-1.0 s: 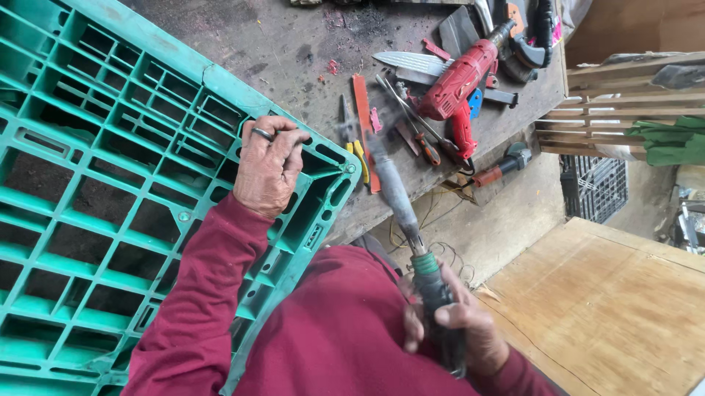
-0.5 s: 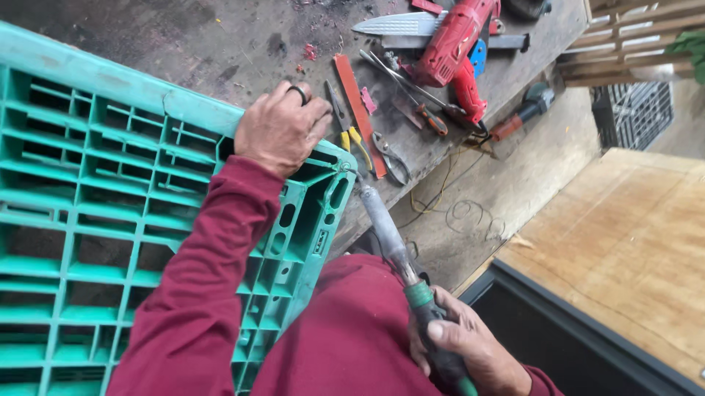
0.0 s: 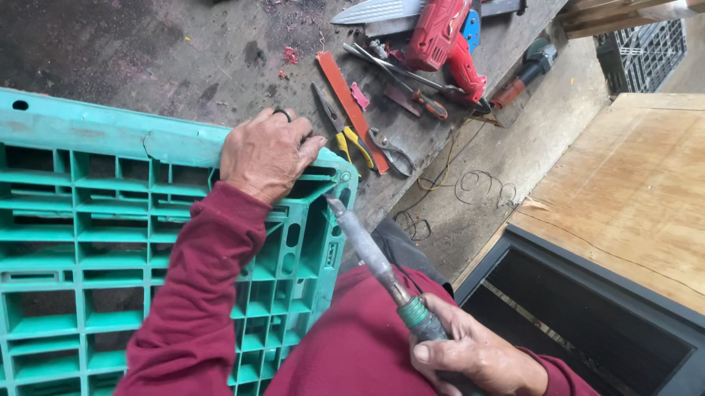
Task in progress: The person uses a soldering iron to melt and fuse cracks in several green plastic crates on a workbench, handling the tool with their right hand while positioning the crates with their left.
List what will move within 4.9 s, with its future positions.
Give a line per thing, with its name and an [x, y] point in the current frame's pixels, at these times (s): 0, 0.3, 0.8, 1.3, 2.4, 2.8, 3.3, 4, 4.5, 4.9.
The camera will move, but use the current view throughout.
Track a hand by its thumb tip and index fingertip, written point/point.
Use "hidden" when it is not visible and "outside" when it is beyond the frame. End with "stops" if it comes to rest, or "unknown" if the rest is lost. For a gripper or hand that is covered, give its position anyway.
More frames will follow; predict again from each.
green plastic crate: [138, 259] [136, 255] [137, 244] [136, 241] [123, 249] [126, 249] [127, 245] [127, 250] [131, 261] [148, 272]
soldering iron with green handle: [403, 300] [387, 291] [382, 280] [384, 280] [385, 282] [389, 280] [393, 277] [399, 280] [437, 278] [424, 285]
left hand: [323, 141]/[304, 139] [318, 138]/[299, 139] [316, 137]/[297, 137] [315, 135]/[297, 137] [291, 188]/[298, 178] [292, 188]/[297, 177] [292, 187]/[298, 177] [293, 188]/[300, 177] [303, 187]/[307, 177] [311, 186]/[312, 175]
right hand: [419, 353]/[401, 324] [390, 343]/[383, 316] [383, 326]/[382, 304] [387, 324]/[390, 293] [391, 326]/[394, 312] [395, 324]/[387, 296] [400, 320]/[393, 294] [414, 325]/[406, 302] [443, 323]/[437, 298] [447, 328]/[429, 308]

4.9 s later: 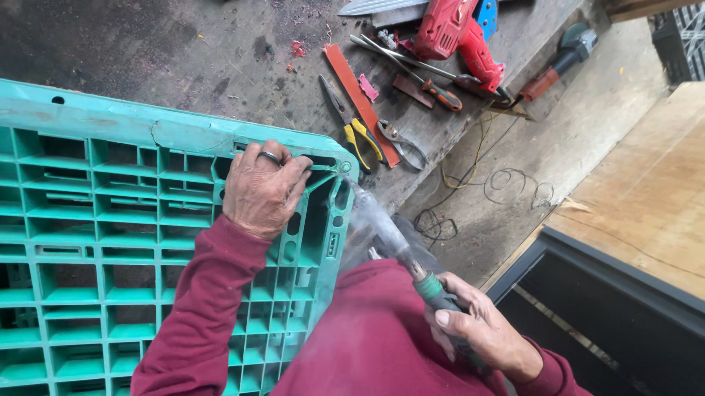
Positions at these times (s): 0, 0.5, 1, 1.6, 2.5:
green plastic crate: [149, 251] [153, 244] [150, 242] [151, 242] [142, 303]
soldering iron with green handle: [420, 275] [409, 275] [409, 265] [406, 264] [439, 239]
right hand: [440, 319]/[426, 299] [428, 309]/[407, 306] [427, 295]/[401, 295] [425, 294]/[400, 296] [456, 278]/[430, 256]

